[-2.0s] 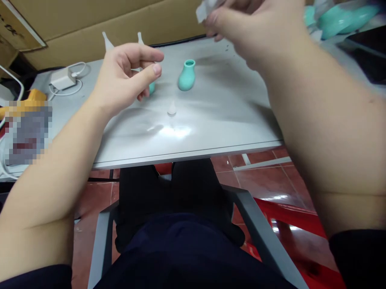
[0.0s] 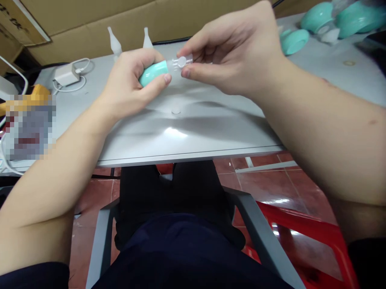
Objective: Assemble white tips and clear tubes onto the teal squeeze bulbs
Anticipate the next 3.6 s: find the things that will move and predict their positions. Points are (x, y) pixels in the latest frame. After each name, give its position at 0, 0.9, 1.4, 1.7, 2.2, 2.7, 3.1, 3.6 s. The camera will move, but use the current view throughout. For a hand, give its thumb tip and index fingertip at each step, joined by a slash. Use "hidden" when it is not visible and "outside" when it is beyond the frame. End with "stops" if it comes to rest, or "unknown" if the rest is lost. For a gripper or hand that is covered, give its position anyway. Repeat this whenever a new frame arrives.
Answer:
teal squeeze bulb: (153, 74) (158, 86) (150, 80) (147, 83) (146, 82) (149, 86) (150, 90) (153, 92)
clear plastic tube: (181, 63) (180, 79) (173, 75) (169, 79) (167, 75) (170, 80) stops
white nozzle tip: (176, 108) (176, 108) (176, 108) (175, 107) (180, 74) (183, 78) stops
left hand: (176, 81)/(158, 82) (171, 95)/(163, 89) (177, 90)/(157, 87) (177, 90)/(162, 87) (175, 90)/(156, 83) (172, 90)/(158, 83) (168, 87)/(163, 83) (170, 90)/(168, 86)
right hand: (179, 73)/(175, 59) (176, 90)/(174, 78) (172, 99)/(178, 80) (179, 113)/(175, 109) (175, 82)/(180, 71) (179, 89)/(185, 76) (174, 91)/(189, 80) (177, 92)/(187, 78)

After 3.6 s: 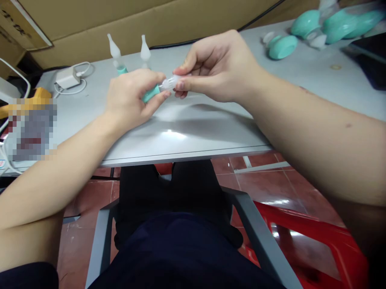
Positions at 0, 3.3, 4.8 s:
teal squeeze bulb: (122, 71) (145, 86) (133, 94)
clear plastic tube: (118, 63) (159, 77) (160, 85)
white nozzle tip: (114, 48) hidden (176, 65)
left hand: (167, 92)/(166, 88) (162, 96)/(156, 99) (151, 100)/(139, 89)

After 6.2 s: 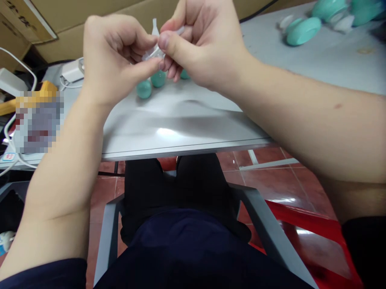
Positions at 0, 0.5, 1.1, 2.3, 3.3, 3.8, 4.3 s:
clear plastic tube: (154, 53) (143, 36) (145, 52) (155, 62) (157, 64) stops
white nozzle tip: (176, 36) (183, 31) (158, 121) stops
right hand: (156, 35)/(170, 31) (160, 45)/(173, 41) (149, 106)/(154, 98) (163, 50)/(164, 51) (169, 59)/(169, 56) (167, 63)/(168, 58) (167, 53)/(167, 55)

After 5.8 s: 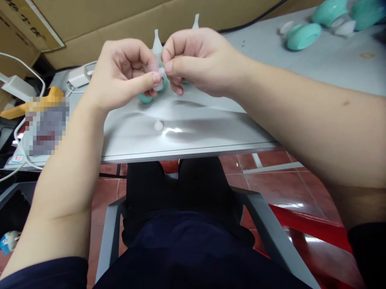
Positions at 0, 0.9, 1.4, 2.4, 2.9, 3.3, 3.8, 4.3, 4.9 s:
clear plastic tube: (158, 79) (158, 80) (148, 92) (146, 105) stops
white nozzle tip: (159, 125) (159, 125) (159, 125) (159, 125) (159, 125) (159, 125) (159, 125) (159, 125) (157, 83)
small translucent valve: (163, 71) (161, 71) hidden hidden (164, 109) (163, 109) (159, 107) hidden hidden
left hand: (170, 87)/(156, 78) (167, 85)/(155, 78) (150, 96)/(148, 91) (149, 105)/(145, 99) (148, 96)/(142, 94) (149, 94)/(139, 93) (151, 92)/(139, 95) (149, 82)/(138, 91) (162, 92)/(148, 90)
right hand: (165, 72)/(167, 67) (167, 69)/(166, 73) (169, 79)/(168, 81) (163, 94)/(163, 99) (172, 105)/(167, 109) (166, 100)/(164, 105) (168, 106)/(160, 108) (162, 107)/(155, 108) (152, 98)/(159, 85)

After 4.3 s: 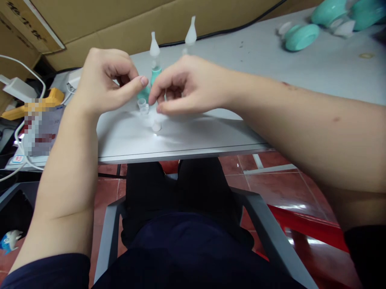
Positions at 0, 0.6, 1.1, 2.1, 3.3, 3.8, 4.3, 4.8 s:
white nozzle tip: (157, 126) (154, 85) (154, 70) (153, 70) (153, 62) (154, 68) (141, 86) (140, 118)
left hand: (146, 84)/(136, 93) (159, 94)/(145, 91) (157, 70)/(157, 65) (163, 87)/(156, 67) (160, 78)/(158, 58) (163, 86)/(158, 66) (148, 84)/(148, 81) (137, 122)/(139, 118)
right hand: (160, 108)/(153, 109) (149, 100)/(156, 87) (153, 85)/(157, 66) (150, 85)/(160, 64) (150, 66)/(161, 53) (160, 63)/(163, 57) (169, 106)/(156, 107) (163, 111)/(161, 118)

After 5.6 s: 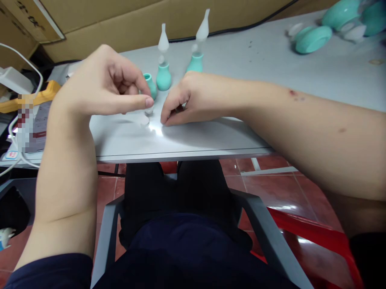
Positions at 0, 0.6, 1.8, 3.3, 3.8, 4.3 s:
teal squeeze bulb: (163, 77) (163, 77) (173, 43) (182, 66) (185, 82) (185, 82)
clear plastic tube: (163, 59) (163, 59) (189, 38) (207, 19) (189, 49) (182, 46)
white nozzle tip: (163, 42) (163, 42) (216, 12) outside (217, 15) (202, 22)
left hand: (155, 110)/(148, 105) (160, 83)/(156, 49) (181, 58)/(179, 49) (190, 77)/(187, 61) (186, 90)/(185, 74) (201, 65)/(197, 63)
right hand: (169, 121)/(164, 126) (177, 65)/(170, 72) (191, 22)/(193, 21) outside (187, 42)/(200, 24) (185, 33)/(182, 35)

